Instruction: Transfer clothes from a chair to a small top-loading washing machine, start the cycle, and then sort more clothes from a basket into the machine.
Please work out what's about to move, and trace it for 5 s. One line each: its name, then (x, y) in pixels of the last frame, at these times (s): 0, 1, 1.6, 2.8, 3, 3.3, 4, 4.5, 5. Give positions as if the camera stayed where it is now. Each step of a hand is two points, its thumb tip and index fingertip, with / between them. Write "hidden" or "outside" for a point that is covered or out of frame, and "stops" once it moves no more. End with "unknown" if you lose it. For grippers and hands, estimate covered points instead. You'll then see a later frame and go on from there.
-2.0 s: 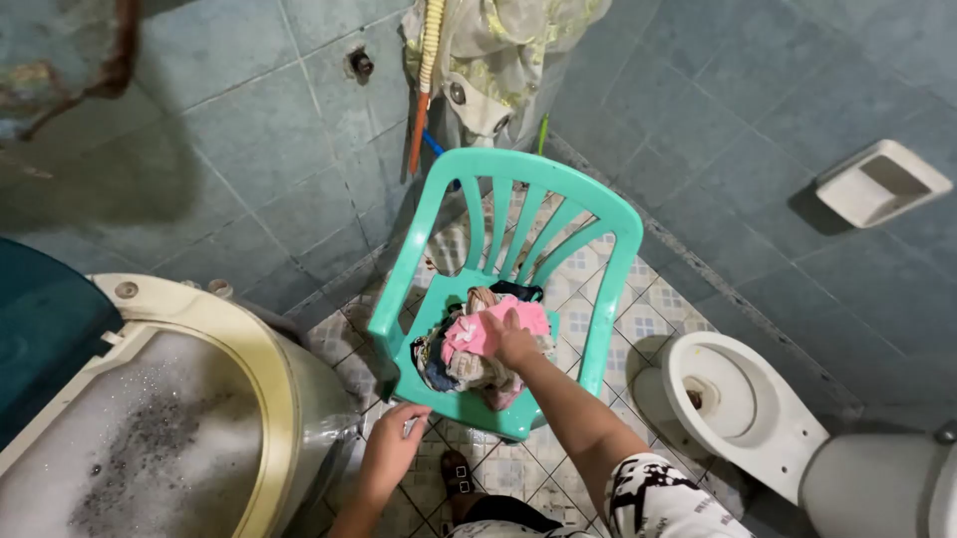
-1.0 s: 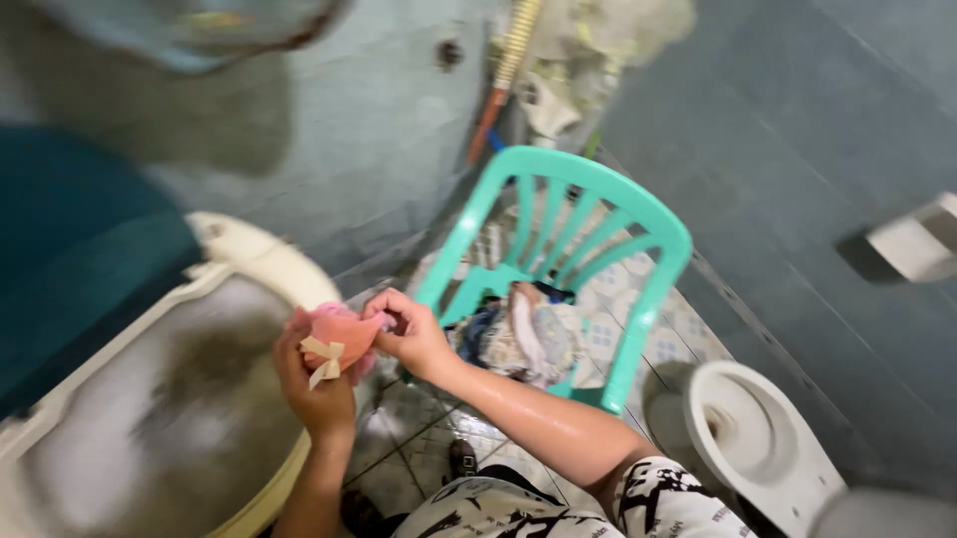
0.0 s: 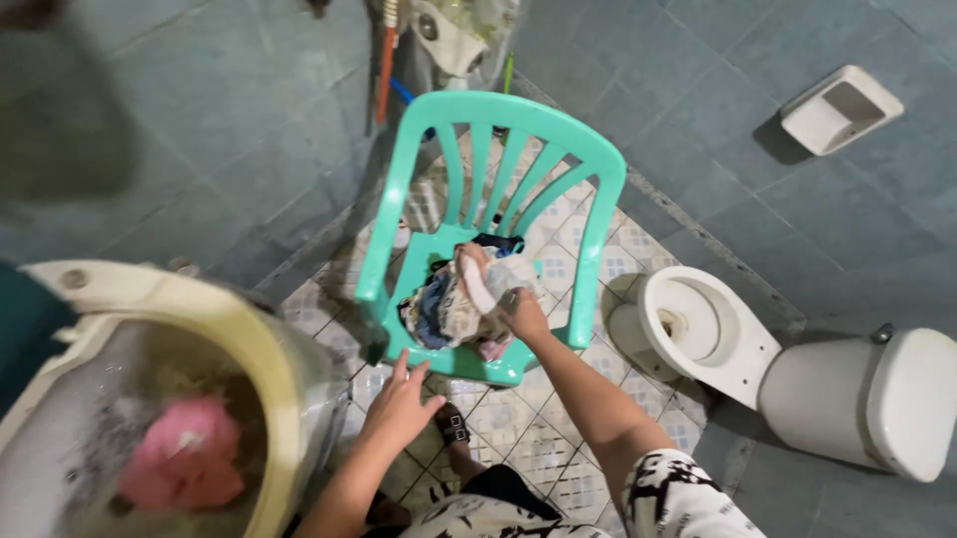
white and beige garment bundle: (487, 279) (451, 253) (132, 434) (169, 468) (155, 477) (84, 483) (209, 428) (159, 488) (159, 488)
cream shirt with black lettering: (459, 311) (459, 311) (459, 311) (459, 311) (459, 311) (459, 311) (459, 311) (459, 311) (481, 286)
left hand: (441, 401)/(425, 361) (456, 331)/(434, 312) (143, 475)/(65, 482) (78, 503)/(74, 498) outside outside (139, 474)/(84, 449) (410, 394)/(400, 368) (458, 398)/(449, 383)
right hand: (499, 314)/(514, 289) (459, 293)/(465, 257) (247, 354)/(246, 357) (176, 466)/(110, 434) (171, 471)/(167, 440) (135, 435)/(105, 424) (255, 363)/(245, 335) (468, 338)/(469, 297) (475, 306)/(466, 274)

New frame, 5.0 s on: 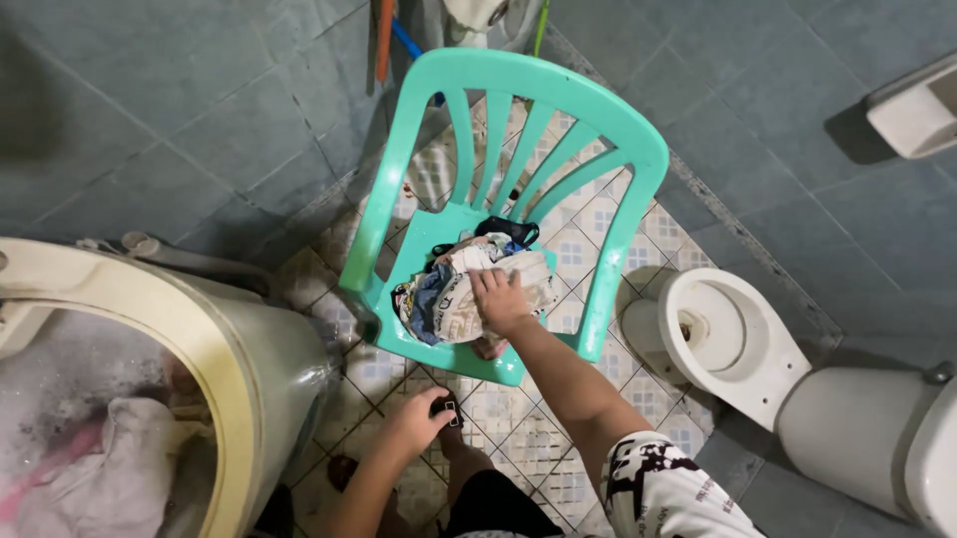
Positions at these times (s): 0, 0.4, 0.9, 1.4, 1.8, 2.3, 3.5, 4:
cream shirt with black lettering: (487, 290) (480, 275) (467, 254) (32, 442) (25, 509) (34, 455) (105, 444) (105, 444)
red floral garment: hidden hidden hidden (102, 468) (184, 482) stops
left hand: (453, 414)/(445, 393) (447, 412)/(435, 389) (466, 395)/(421, 333) outside outside outside (377, 463)/(367, 432) (472, 413)/(460, 393)
right hand: (479, 304)/(471, 268) (510, 286)/(504, 260) (503, 305)/(503, 245) (135, 532)/outside outside outside (435, 360)/(444, 336) (473, 322)/(510, 277)

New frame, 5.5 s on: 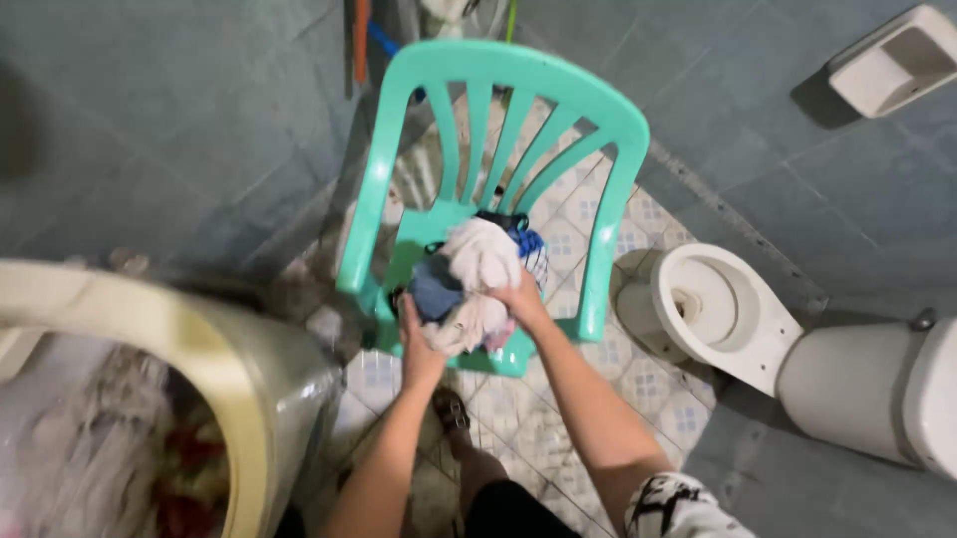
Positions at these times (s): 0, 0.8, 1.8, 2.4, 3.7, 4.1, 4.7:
blue denim garment: (434, 287) (471, 318) (352, 310) (63, 431) outside stops
white garment: (481, 262) (434, 307) (251, 347) outside (24, 537) outside outside
colorful cartoon print garment: hidden (389, 285) (311, 301) hidden outside outside outside
left hand: (457, 343)/(402, 294) (434, 304)/(429, 293) (269, 389)/(247, 318) outside (46, 536)/outside outside outside
right hand: (482, 288)/(489, 249) (514, 273)/(550, 231) (402, 285)/(370, 279) (69, 443)/(91, 411) outside outside outside

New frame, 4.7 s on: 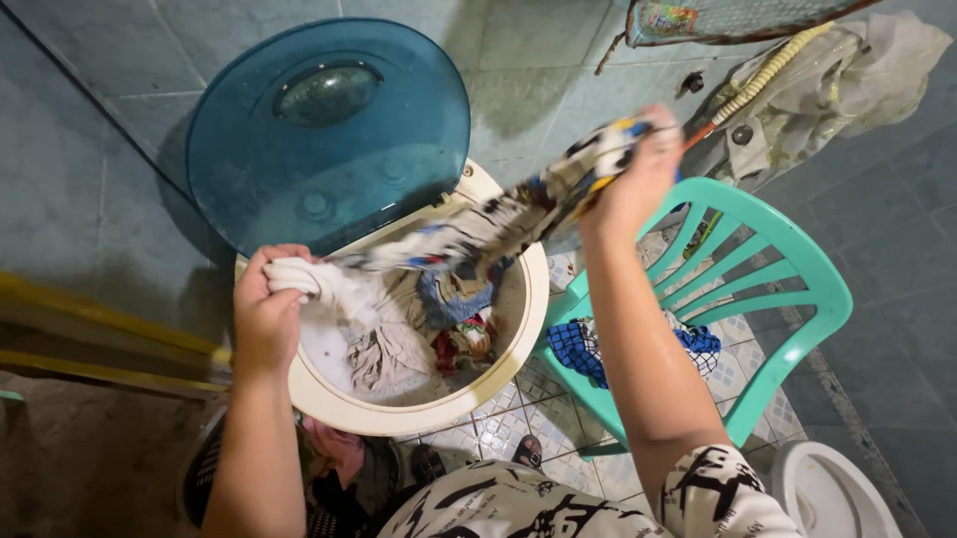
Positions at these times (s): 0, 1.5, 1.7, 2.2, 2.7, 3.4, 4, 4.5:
white garment: (321, 287) (432, 294) (420, 297) (377, 271) (395, 284) (402, 347) (339, 347) (339, 347)
colorful cartoon print garment: (508, 217) hidden (470, 313) stops
blue and white checked garment: (628, 351) (628, 351) (628, 351) (628, 351) (628, 351) (628, 351) (628, 351) (615, 374)
left hand: (302, 286)/(294, 262) (413, 334)/(418, 312) (375, 283)/(411, 279) (315, 234)/(374, 215) (392, 271)/(409, 261) (418, 312)/(400, 290) (600, 420)/(598, 403) (614, 422)/(606, 410)
right hand: (651, 130)/(646, 111) (422, 290)/(408, 248) (391, 391)/(371, 305) (451, 293)/(447, 261) (410, 348)/(421, 298) (511, 312)/(518, 293) (655, 408)/(668, 407) (652, 379)/(669, 393)

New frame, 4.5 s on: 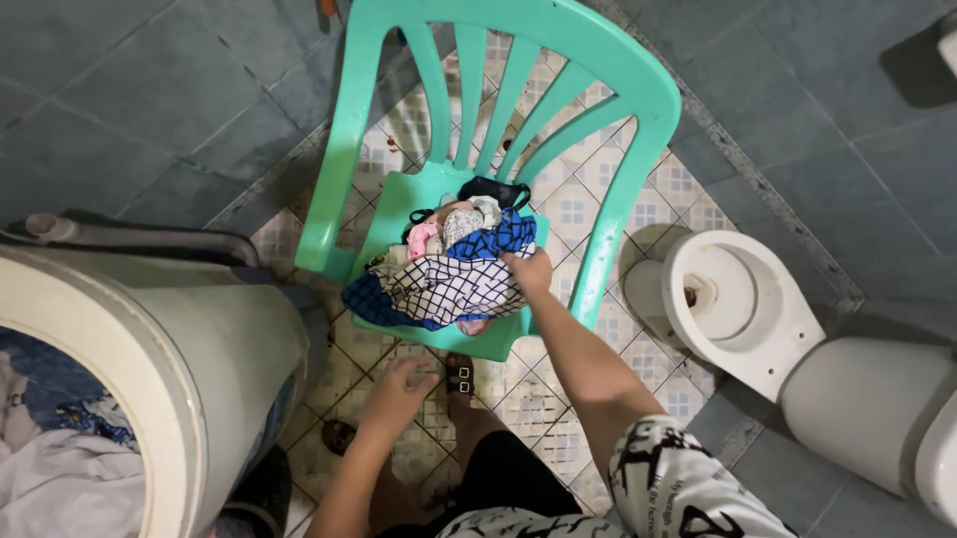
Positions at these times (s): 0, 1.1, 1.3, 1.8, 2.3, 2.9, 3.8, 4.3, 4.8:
blue and white checked garment: (452, 281) outside outside (35, 492) stops
grey speckled garment: (464, 224) (464, 224) (464, 224) (464, 224) (464, 224) (471, 235) (454, 344) (96, 495) outside
small off-white garment: hidden hidden hidden (476, 311) (476, 311) (507, 243) (496, 427) outside outside
left hand: (435, 379)/(429, 361) outside outside outside (330, 471)/(331, 445) (440, 380)/(439, 368) (405, 355)/(396, 333) outside outside
right hand: (500, 258)/(530, 256) outside outside (5, 447)/outside (448, 359)/(460, 331) (444, 257)/(492, 223) (510, 338)/(506, 287) outside/(18, 494) outside

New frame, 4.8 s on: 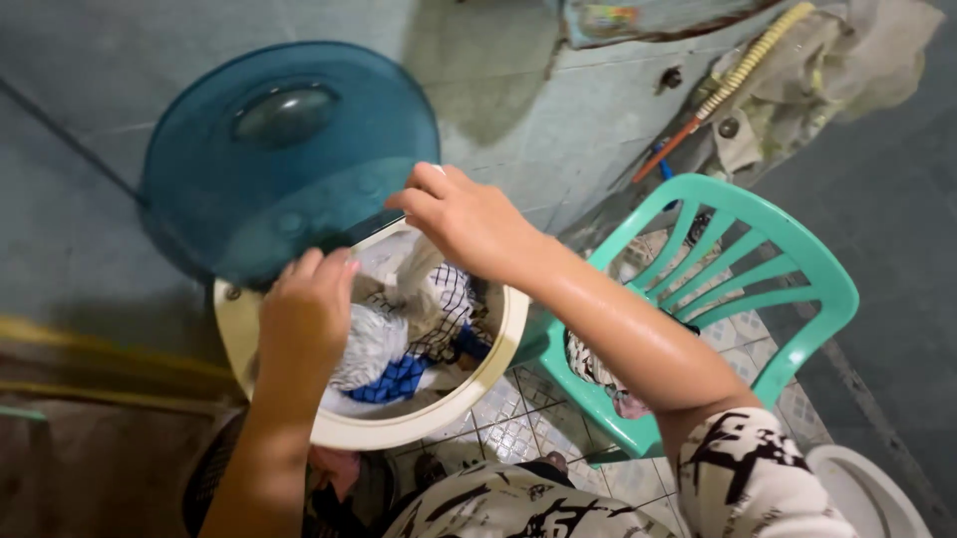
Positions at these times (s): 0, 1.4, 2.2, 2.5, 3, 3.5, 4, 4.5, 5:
grey speckled garment: (368, 344) (384, 317) (378, 342) stops
small off-white garment: (411, 276) (374, 220) (445, 304) (439, 310) (439, 310) (439, 310) (439, 310) hidden hidden
plain cream garment: (659, 365) (659, 365) (659, 365) (659, 365) (659, 365) (643, 367) (609, 365) (531, 302) (421, 320)
left hand: (355, 270)/(348, 265) (374, 236)/(382, 238) (389, 250)/(374, 263) (520, 320)/(506, 290) (607, 436)/(596, 416) (609, 422)/(601, 414) (587, 340)/(615, 359) (519, 290)/(511, 270) (384, 309)/(341, 284)
right hand: (414, 228)/(393, 206) (419, 323)/(420, 315) (509, 279)/(505, 260) (547, 355)/(548, 344) (625, 418)/(638, 396) (626, 380)/(652, 359) (608, 399)/(621, 383) (561, 357)/(568, 334) (498, 285)/(516, 258)

